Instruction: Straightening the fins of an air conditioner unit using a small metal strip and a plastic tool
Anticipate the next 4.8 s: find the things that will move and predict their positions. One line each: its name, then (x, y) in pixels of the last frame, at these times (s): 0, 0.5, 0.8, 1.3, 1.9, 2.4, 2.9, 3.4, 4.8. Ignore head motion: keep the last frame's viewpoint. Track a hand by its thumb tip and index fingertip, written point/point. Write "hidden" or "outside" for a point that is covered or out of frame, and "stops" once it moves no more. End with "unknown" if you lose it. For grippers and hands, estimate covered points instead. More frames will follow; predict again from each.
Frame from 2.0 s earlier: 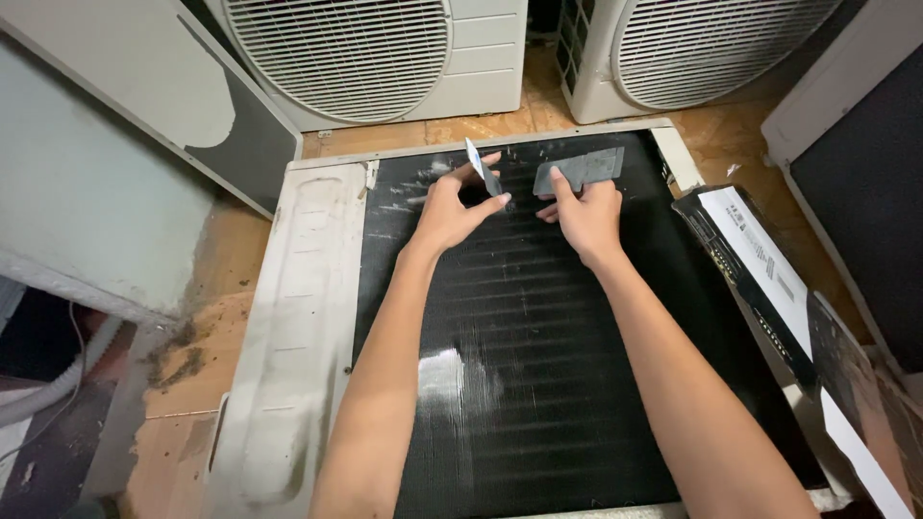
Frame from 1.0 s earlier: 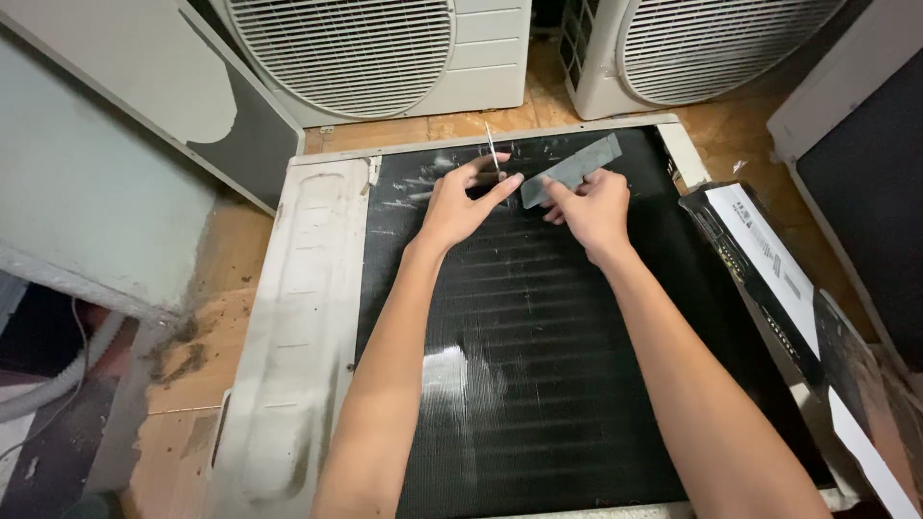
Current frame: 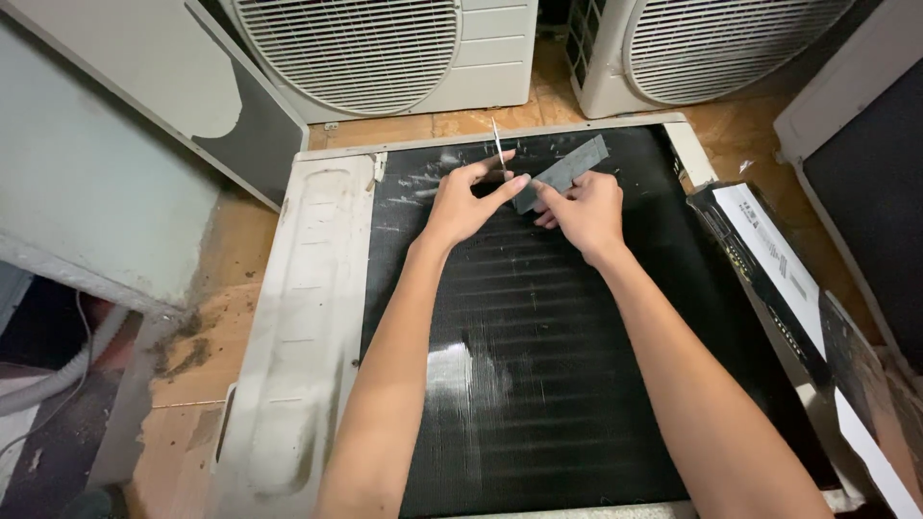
flat gray plastic tool: (562, 173) (560, 172) (558, 172) (558, 168) (551, 162) (544, 152) (556, 163) (567, 161) (556, 165)
left hand: (526, 180)/(514, 153) (527, 180)/(513, 153) (525, 183)/(514, 156) (527, 182)/(514, 156) (527, 183)/(516, 156) (523, 170)/(514, 164) (526, 173)/(516, 159) (525, 177)/(514, 162) (512, 214)/(512, 150)
right hand: (537, 188)/(553, 201) (536, 189)/(553, 204) (536, 188)/(546, 205) (536, 185)/(549, 211) (530, 181)/(546, 207) (534, 165)/(547, 196) (533, 174)/(542, 197) (549, 168)/(563, 184) (536, 181)/(547, 201)

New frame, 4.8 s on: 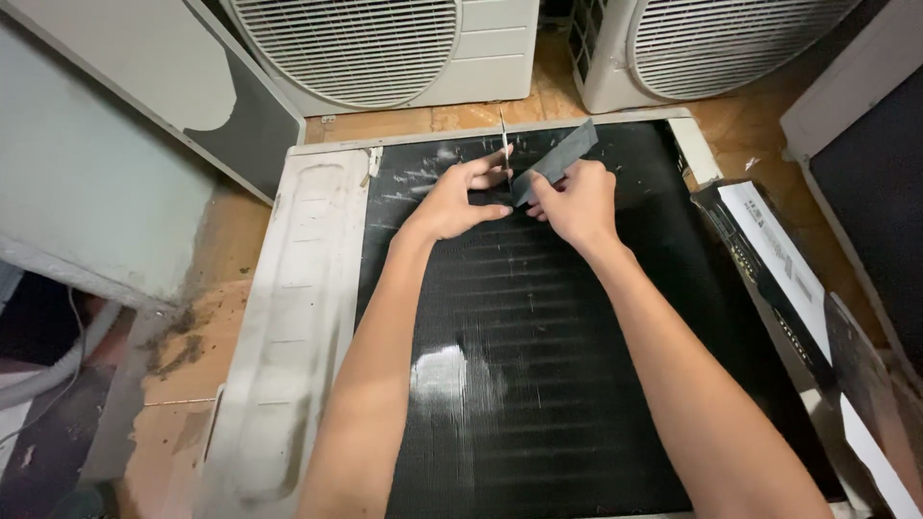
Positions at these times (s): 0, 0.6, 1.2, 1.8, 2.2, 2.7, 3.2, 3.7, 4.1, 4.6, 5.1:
thin shiny metal strip: (506, 151) (505, 148) (507, 148) (499, 150) (502, 149) (503, 149) (507, 151) (509, 147) (464, 153) (442, 251) (382, 459)
flat gray plastic tool: (555, 161) (540, 151) (558, 164) (573, 163) (562, 165) (559, 165) (549, 155) (566, 157) (580, 156) (583, 288) (563, 431)
left hand: (510, 211)/(510, 146) (519, 185)/(513, 147) (521, 185)/(518, 148) (521, 181)/(513, 147) (522, 186)/(514, 146) (523, 186)/(515, 147) (523, 189)/(517, 152) (523, 186)/(516, 150) (496, 174)/(482, 159) (478, 290)/(464, 257) (406, 484)/(409, 444)
right hand: (535, 178)/(545, 199) (522, 177)/(541, 192) (539, 173)/(547, 194) (548, 167)/(549, 191) (536, 175)/(543, 202) (531, 180)/(550, 193) (530, 179)/(540, 201) (547, 164)/(558, 184) (560, 155)/(567, 176) (552, 303)/(557, 339) (556, 438)/(533, 440)

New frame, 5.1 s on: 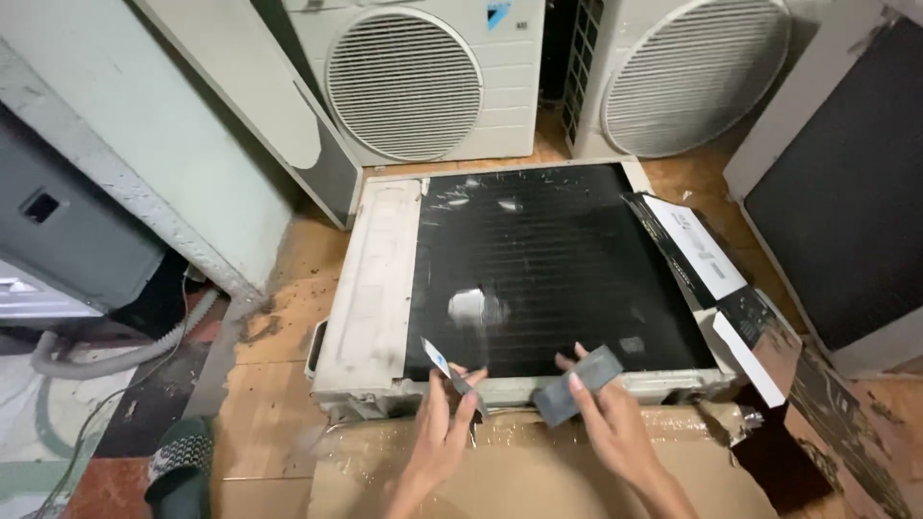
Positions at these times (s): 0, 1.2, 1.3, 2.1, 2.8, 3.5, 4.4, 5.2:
thin shiny metal strip: (453, 376) (473, 362) (476, 363) (492, 362) (501, 281) (481, 286) stops
flat gray plastic tool: (578, 385) (591, 373) (595, 378) (609, 384) (646, 333) (639, 359) (647, 365) (643, 366)
left hand: (470, 391)/(470, 375) (488, 388)/(477, 369) (492, 393)/(479, 371) (505, 390)/(489, 382) (517, 313)/(509, 275) (496, 306)/(492, 282) stops
right hand: (574, 384)/(555, 394) (587, 369)/(581, 391) (592, 373)/(587, 396) (609, 379)/(598, 402) (616, 338)/(621, 340) (614, 351)/(624, 372) (623, 352)/(625, 359) (620, 353)/(623, 363)

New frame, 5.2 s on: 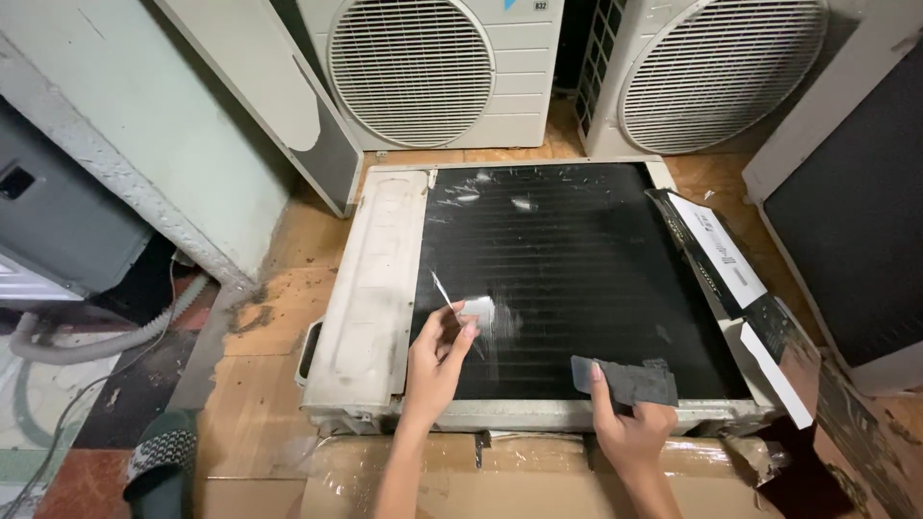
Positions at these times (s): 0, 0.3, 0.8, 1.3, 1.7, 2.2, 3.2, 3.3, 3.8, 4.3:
thin shiny metal strip: (453, 308) (453, 309) (452, 308) (487, 218) (507, 163) (518, 165) (534, 164) (534, 165) stops
flat gray plastic tool: (625, 381) (623, 381) (622, 381) (639, 250) (614, 196) (598, 197) stops
left hand: (472, 331)/(467, 308) (472, 332)/(467, 308) (471, 331)/(465, 308) (504, 235)/(492, 205) (521, 175)/(508, 163) (531, 177)/(517, 164) (542, 184)/(531, 163) stops
right hand: (600, 369)/(603, 379) (600, 368)/(603, 381) (598, 367)/(601, 380) (623, 242)/(624, 258) (596, 195)/(597, 206) (580, 201)/(584, 213) (576, 201)/(578, 216) stops

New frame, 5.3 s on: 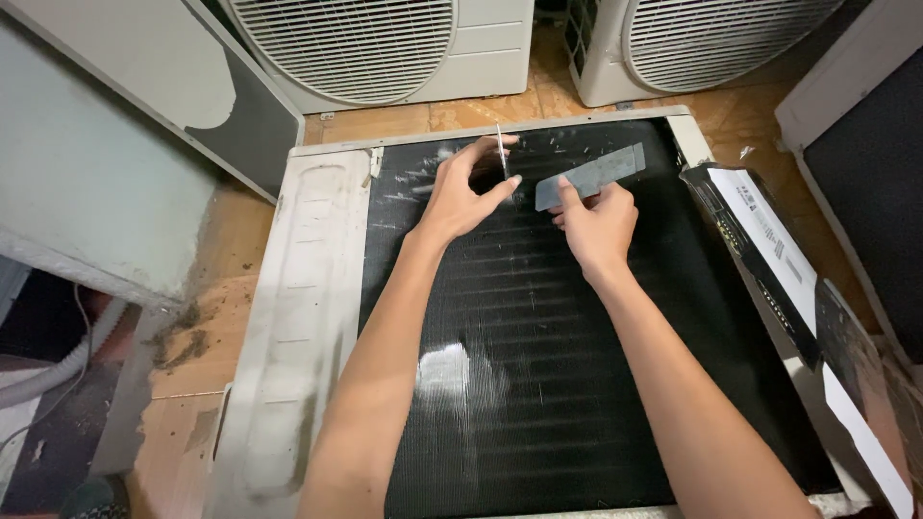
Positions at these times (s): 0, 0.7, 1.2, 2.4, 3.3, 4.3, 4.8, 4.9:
left hand: (517, 180)/(517, 139) (520, 184)/(518, 142) (515, 193)/(514, 153) (511, 188)/(514, 149) (511, 193)/(507, 154) stops

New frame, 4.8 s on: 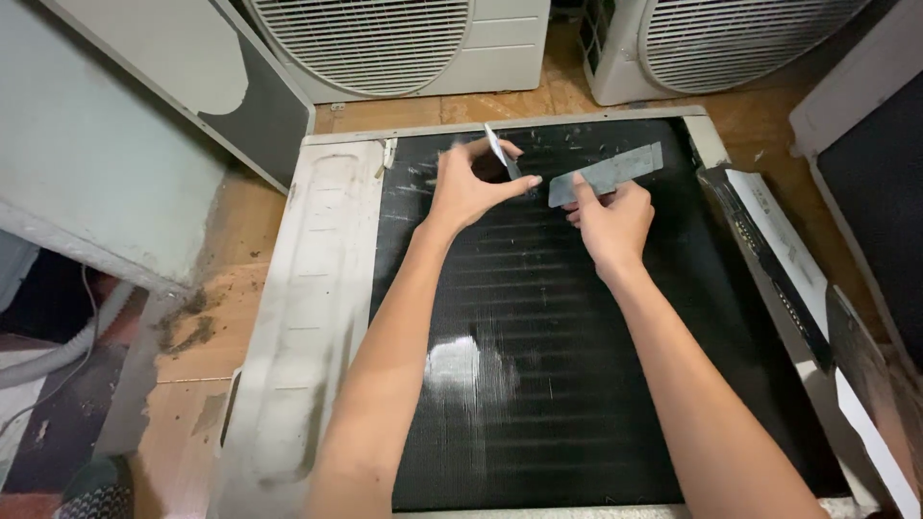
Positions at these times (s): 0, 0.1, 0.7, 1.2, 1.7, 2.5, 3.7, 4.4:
thin shiny metal strip: (506, 157) (506, 156) (508, 156) (511, 151) (514, 147) (522, 140) stops
flat gray plastic tool: (606, 173) (605, 172) (606, 173) (606, 173) (601, 171) (574, 167) (565, 160) (551, 140)
left hand: (531, 184)/(514, 155) (530, 181)/(518, 152) (534, 180)/(518, 147) (537, 183)/(520, 154) (536, 157)/(523, 133) (543, 165)/(530, 147) stops
right hand: (580, 180)/(580, 202) (579, 180)/(581, 203) (579, 181)/(583, 202) (580, 178)/(583, 200) (572, 179)/(577, 199) (549, 187)/(569, 212) (554, 178)/(571, 207) (548, 164)/(558, 202)

